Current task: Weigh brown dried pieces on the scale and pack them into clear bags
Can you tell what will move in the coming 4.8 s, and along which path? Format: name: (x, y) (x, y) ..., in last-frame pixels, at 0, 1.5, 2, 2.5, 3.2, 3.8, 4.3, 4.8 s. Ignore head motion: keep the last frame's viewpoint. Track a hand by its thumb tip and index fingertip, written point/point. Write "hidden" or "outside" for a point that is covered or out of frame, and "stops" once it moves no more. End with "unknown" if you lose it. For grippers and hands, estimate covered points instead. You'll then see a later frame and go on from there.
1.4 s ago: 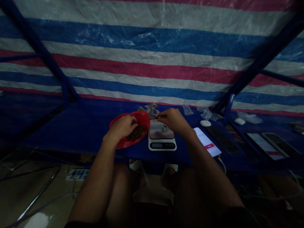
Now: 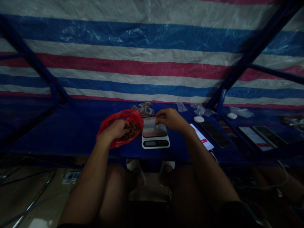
left hand: (128, 130)/(131, 128) (156, 122)/(159, 123) (155, 123)/(159, 125) (153, 119)/(159, 119) (130, 132)/(133, 130) (149, 121)/(152, 120) (155, 123)/(159, 119) (130, 134)/(134, 132)
right hand: (158, 119)/(154, 119) (157, 127)/(155, 123) (157, 127)/(155, 124) (159, 123)/(157, 124) (159, 118)/(156, 119) (160, 117)/(157, 118) (160, 118)/(158, 119) (156, 118)/(154, 120)

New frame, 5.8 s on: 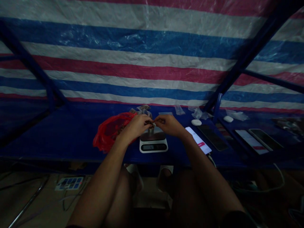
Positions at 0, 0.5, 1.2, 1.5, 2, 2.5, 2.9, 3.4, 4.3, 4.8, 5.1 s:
left hand: (152, 125)/(155, 125) (149, 125)/(155, 123) (148, 126)/(154, 122) (148, 125)/(153, 120) (148, 125)/(153, 121) (149, 130)/(152, 121) (149, 130)/(153, 120) (142, 123)/(144, 120) (125, 138)/(128, 138) (144, 126)/(147, 125) (136, 128)/(139, 128)
right hand: (155, 123)/(152, 124) (155, 125)/(152, 125) (155, 126)/(153, 125) (154, 124)/(152, 123) (155, 122)/(151, 122) (156, 123)/(149, 120) (155, 142)/(150, 142) (152, 156)/(153, 162) (153, 125)/(152, 126) (156, 120)/(155, 122) (156, 126)/(154, 123)

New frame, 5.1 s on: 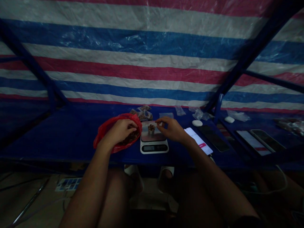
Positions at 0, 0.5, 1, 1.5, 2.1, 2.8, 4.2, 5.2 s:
small clear plastic cup: (151, 130) (152, 129) (154, 128) (161, 122) (156, 122) (154, 125) (158, 124) (149, 131)
clear zip bag with brown pieces: (145, 115) (146, 114) (148, 113) (145, 111) (145, 125) (146, 127) (135, 124) (128, 122)
left hand: (137, 129)/(140, 129) (149, 116)/(148, 110) (153, 115)/(151, 108) (149, 104)/(143, 98) (151, 130)/(149, 116) (150, 134)/(151, 119) (140, 120)/(137, 120) (130, 111)/(129, 107)
right hand: (157, 127)/(155, 124) (153, 134)/(152, 125) (152, 132)/(150, 127) (158, 126)/(157, 121) (155, 127)/(152, 120) (151, 130)/(148, 124) (156, 127)/(152, 119) (145, 123)/(144, 125)

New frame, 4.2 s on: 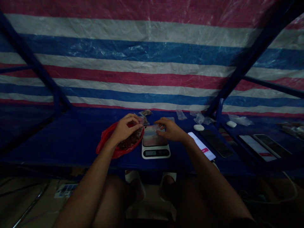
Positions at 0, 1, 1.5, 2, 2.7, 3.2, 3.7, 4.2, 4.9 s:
small clear plastic cup: (160, 129) (151, 135) stops
clear zip bag with brown pieces: (137, 129) (131, 126) (135, 127) (139, 127) (145, 124) (145, 123) (146, 125) (148, 124) (144, 117)
left hand: (142, 125)/(139, 125) (132, 116)/(131, 112) (132, 114)/(137, 113) (139, 119)/(143, 114) (141, 119)/(142, 118) (141, 117)/(142, 118) (146, 118)/(146, 120) (146, 116)/(145, 118) (113, 132)/(111, 133)
right hand: (157, 132)/(153, 124) (146, 127)/(145, 130) (145, 117)/(144, 118) (144, 121)/(144, 122) (150, 118)/(151, 120) (148, 118)/(148, 119) (147, 120)/(147, 122) (151, 120)/(152, 122) (142, 121)/(142, 116)

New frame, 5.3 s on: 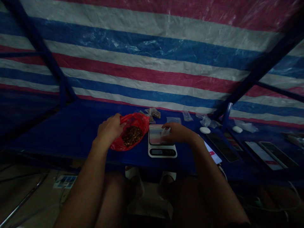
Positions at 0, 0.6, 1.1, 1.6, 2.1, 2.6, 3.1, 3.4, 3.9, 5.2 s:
left hand: (125, 123)/(122, 119) (134, 138)/(137, 133) (138, 137)/(141, 133) (136, 132)/(139, 131) (159, 127)/(163, 127) (163, 129)/(166, 129) (166, 127)/(171, 125) (167, 127)/(172, 123) (138, 137)/(143, 134) (165, 128)/(168, 129)
right hand: (164, 138)/(162, 129) (154, 125)/(154, 120) (159, 123)/(157, 123) (163, 122)/(161, 124) (169, 121)/(166, 122) (172, 122)/(169, 122) (172, 122)/(170, 122) (173, 121)/(170, 121) (170, 122)/(168, 122) (172, 122)/(168, 123)

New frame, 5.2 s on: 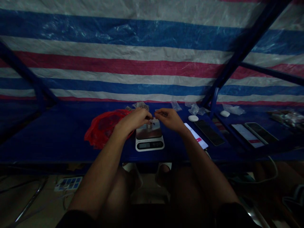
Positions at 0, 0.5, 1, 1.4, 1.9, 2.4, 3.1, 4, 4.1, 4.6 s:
left hand: (150, 121)/(153, 122) (151, 116)/(154, 116) (126, 133)/(132, 130) (129, 130)/(132, 131) (126, 130)/(130, 130) (128, 129)/(131, 129) (150, 122)/(153, 122) (128, 147)/(131, 144) (126, 146)/(131, 145) (152, 120)/(154, 120)
right hand: (155, 115)/(153, 116) (160, 126)/(157, 126) (154, 119)/(152, 119) (146, 117)/(145, 118) (152, 115)/(150, 116) (153, 115)/(151, 116) (159, 115)/(156, 116) (159, 115)/(157, 117) (159, 115)/(156, 117) (157, 115)/(154, 117)

